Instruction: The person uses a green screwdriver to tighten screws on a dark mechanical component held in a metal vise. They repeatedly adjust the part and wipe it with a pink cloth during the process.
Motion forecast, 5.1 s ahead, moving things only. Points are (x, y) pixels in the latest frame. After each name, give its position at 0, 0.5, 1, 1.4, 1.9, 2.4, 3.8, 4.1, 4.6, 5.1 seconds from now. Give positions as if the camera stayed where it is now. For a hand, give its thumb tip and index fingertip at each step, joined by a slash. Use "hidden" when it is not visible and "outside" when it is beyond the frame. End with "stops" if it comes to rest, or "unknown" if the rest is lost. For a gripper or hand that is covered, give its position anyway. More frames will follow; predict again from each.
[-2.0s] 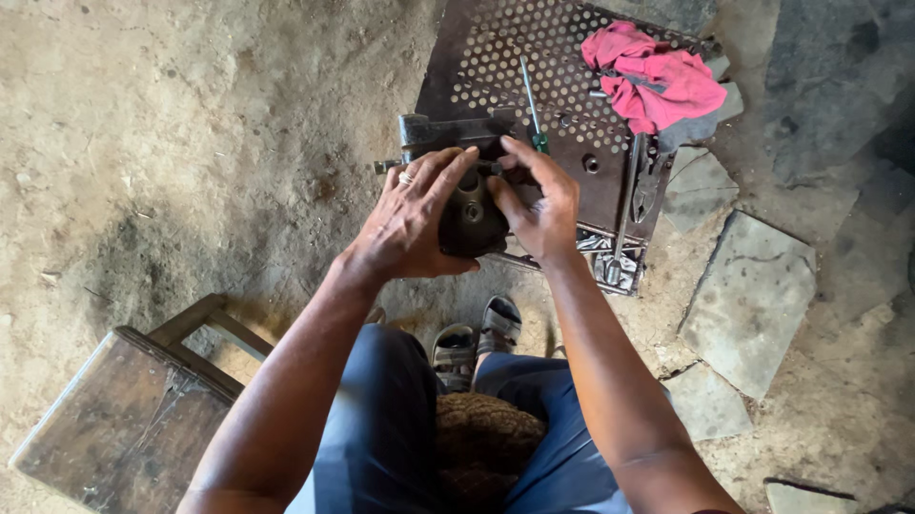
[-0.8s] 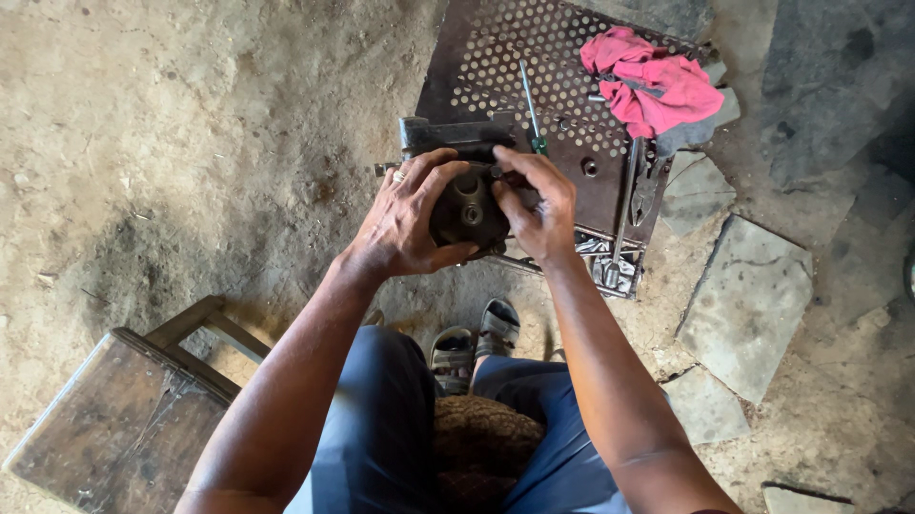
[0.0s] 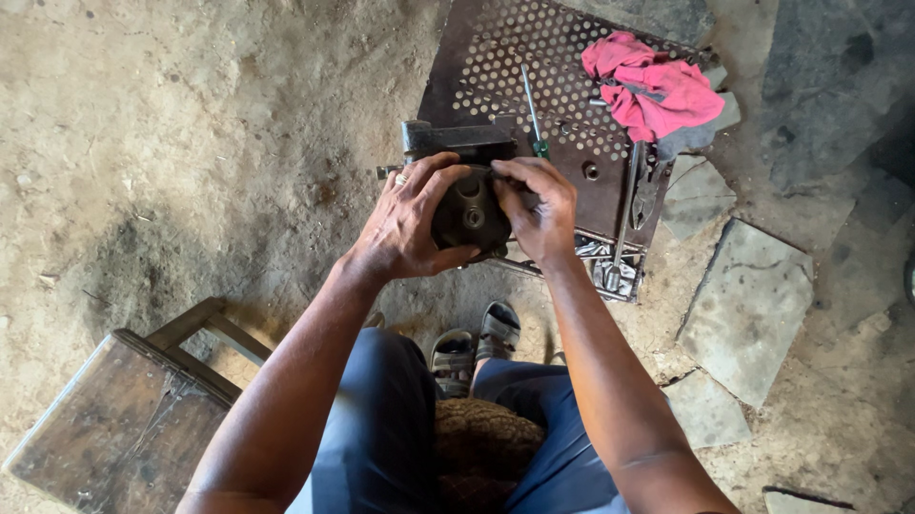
small steel bolt: (490, 173) (495, 172) (492, 173) (492, 173) (492, 174) (497, 173) (495, 178) (494, 187) stops
left hand: (471, 256)/(465, 168) (471, 256)/(466, 168) (471, 256)/(466, 168) (471, 257)/(467, 168) (474, 252)/(466, 171) (472, 250)/(467, 173) (475, 253)/(471, 174) (473, 253)/(471, 176) (457, 215)/(448, 173) (440, 188)/(432, 172)
right hand: (499, 183)/(496, 165) (493, 182)/(504, 168) (499, 180)/(495, 165) (495, 180)/(503, 167) (498, 180)/(501, 165) (498, 184)/(502, 162) (493, 178)/(502, 169) (494, 178)/(505, 170) (573, 156)/(576, 141) (569, 129)/(585, 127)

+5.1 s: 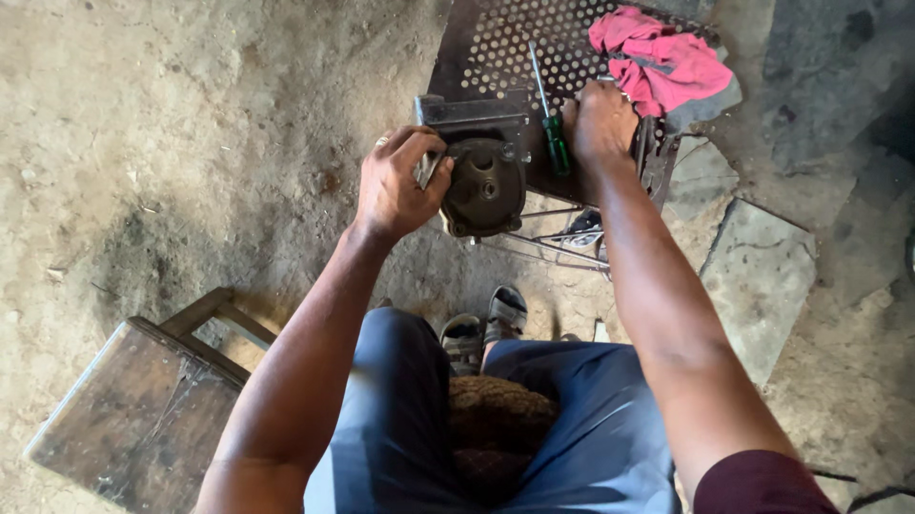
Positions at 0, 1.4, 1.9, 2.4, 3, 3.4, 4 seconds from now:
left hand: (447, 162)/(439, 146) (433, 210)/(445, 193) (453, 239)/(448, 215) (461, 232)/(457, 216) (458, 230)/(456, 215) (460, 229)/(454, 215) (462, 229)/(461, 219)
right hand: (571, 106)/(586, 103) (459, 229)/(461, 213) (520, 186)/(515, 186) (571, 151)/(572, 151) (565, 156)/(567, 154) stops

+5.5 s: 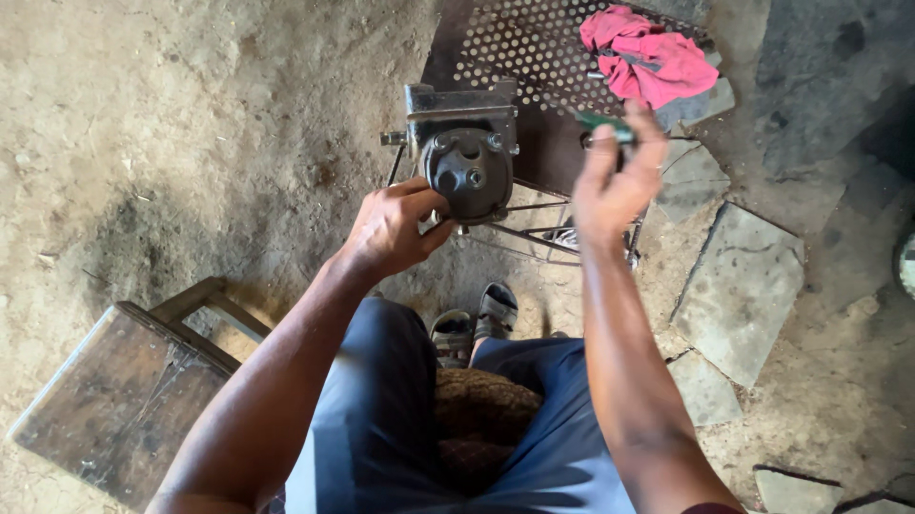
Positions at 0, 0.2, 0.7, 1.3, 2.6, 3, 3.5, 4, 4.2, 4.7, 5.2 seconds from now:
green-handled screwdriver: (589, 120) (605, 164) (549, 173) (514, 149) (526, 159) (528, 157) (527, 152) (529, 173) (532, 158) (527, 171) (524, 175)
left hand: (450, 227)/(443, 212) (453, 224)/(442, 214) (450, 225)/(439, 214) (444, 225)/(437, 214) (448, 229)/(438, 219) (447, 229)/(439, 219) (448, 230)/(438, 220) (445, 231)/(439, 219) (449, 230)/(444, 212) (453, 224)/(441, 203) (454, 211)/(447, 166)
right hand: (607, 126)/(633, 116) (650, 144)/(681, 121) (580, 173)/(614, 123) (552, 133)/(525, 113) (530, 157)/(567, 111) (571, 135)/(556, 119) (606, 137)/(558, 129) (603, 123)/(575, 122) (596, 133)/(566, 114) (613, 146)/(571, 138) (587, 145)/(560, 147)

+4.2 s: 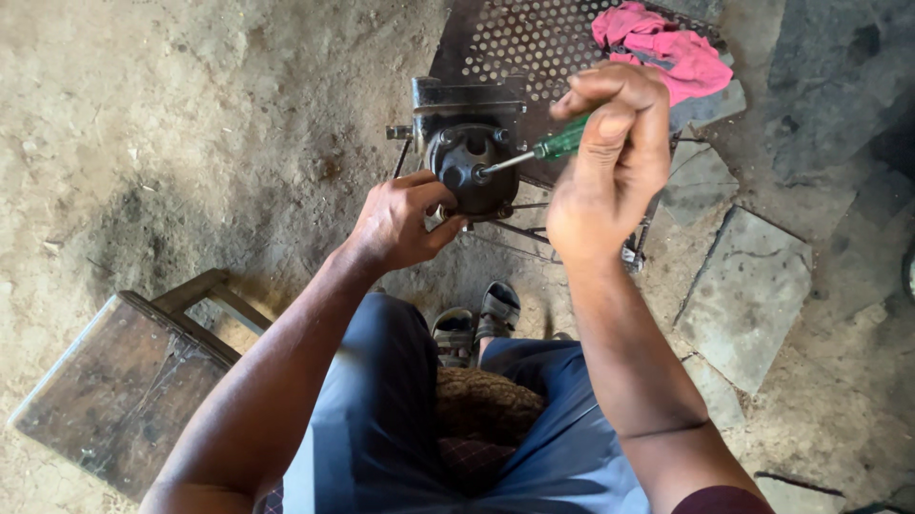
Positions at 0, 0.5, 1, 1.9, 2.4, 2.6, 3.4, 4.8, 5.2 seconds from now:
green-handled screwdriver: (546, 148) (540, 162) (538, 166) (530, 135) (519, 152) (521, 155) (530, 133) (528, 141) (534, 146)
left hand: (457, 223)/(452, 204) (461, 217)/(449, 195) (463, 203)/(457, 158) (496, 164)/(494, 149) (495, 172)/(492, 154) (506, 175)/(498, 157) (536, 153)/(500, 136) (531, 159)/(520, 116) (525, 169)/(519, 139)
right hand: (614, 123)/(582, 105) (630, 137)/(586, 130) (604, 135)/(575, 138) (512, 125)/(556, 84) (522, 145)/(544, 107) (537, 153)/(546, 119) (512, 169)/(550, 98) (517, 145)/(557, 103) (539, 150)/(548, 111)

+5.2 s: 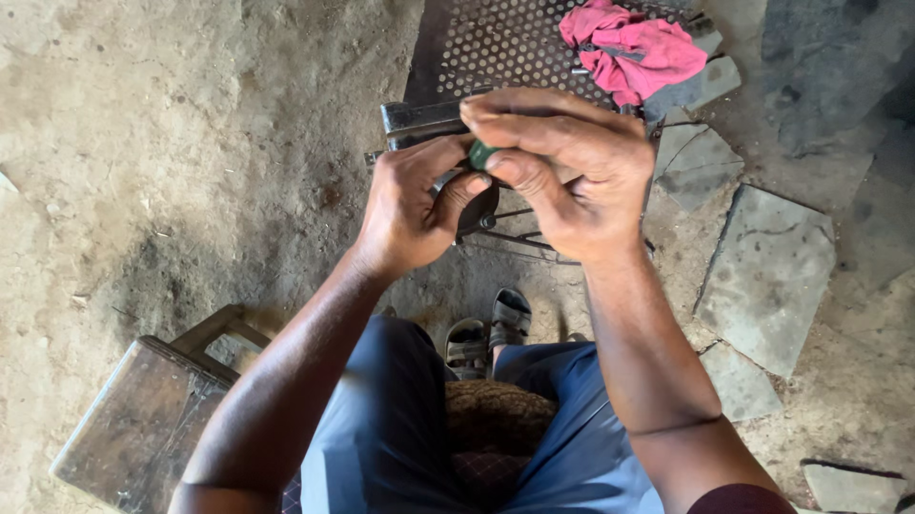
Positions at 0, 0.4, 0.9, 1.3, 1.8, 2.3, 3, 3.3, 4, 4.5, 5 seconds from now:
green-handled screwdriver: (480, 156) (480, 151) (478, 140) (476, 152) (474, 154) (494, 137) (479, 159) (472, 156) (484, 165) (478, 167) (493, 153)
left hand: (491, 176)/(483, 148) (504, 185)/(481, 147) (498, 163)/(478, 140) (492, 175)/(484, 139) (493, 181)/(487, 143) (489, 171)/(489, 132) (473, 183)/(464, 140) (424, 164)/(430, 146) (411, 167)/(412, 144) (407, 173)/(406, 144) (409, 175)/(410, 144)
right hand: (485, 159)/(487, 121) (474, 157)/(494, 125) (461, 166)/(489, 120) (484, 152)/(489, 117) (484, 155)/(488, 129) (464, 138)/(497, 98) (483, 179)/(491, 130) (510, 148)/(509, 117) (512, 151)/(507, 128) (497, 152)/(499, 126) (522, 120)/(515, 113)

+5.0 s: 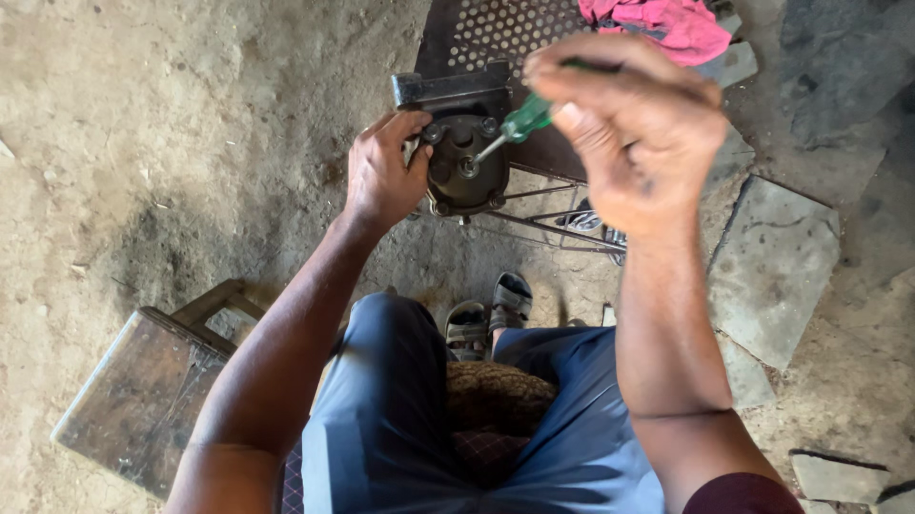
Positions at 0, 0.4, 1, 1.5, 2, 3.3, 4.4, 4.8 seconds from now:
green-handled screwdriver: (523, 121) (711, 34) (575, 88) (565, 97) (565, 86) stops
left hand: (424, 149)/(426, 117) (446, 129)/(439, 117) (456, 128)/(457, 107) (459, 130)/(443, 117) (457, 130)/(446, 117) (444, 125)/(446, 107) (457, 130)/(443, 108) (454, 127)/(442, 116)
right hand: (554, 87)/(547, 79) (733, 53)/(764, 42) (579, 119)/(599, 110) (569, 120)/(588, 112) (508, 126)/(506, 104) (510, 127)/(506, 97) (510, 131)/(512, 93) (504, 125)/(509, 105)

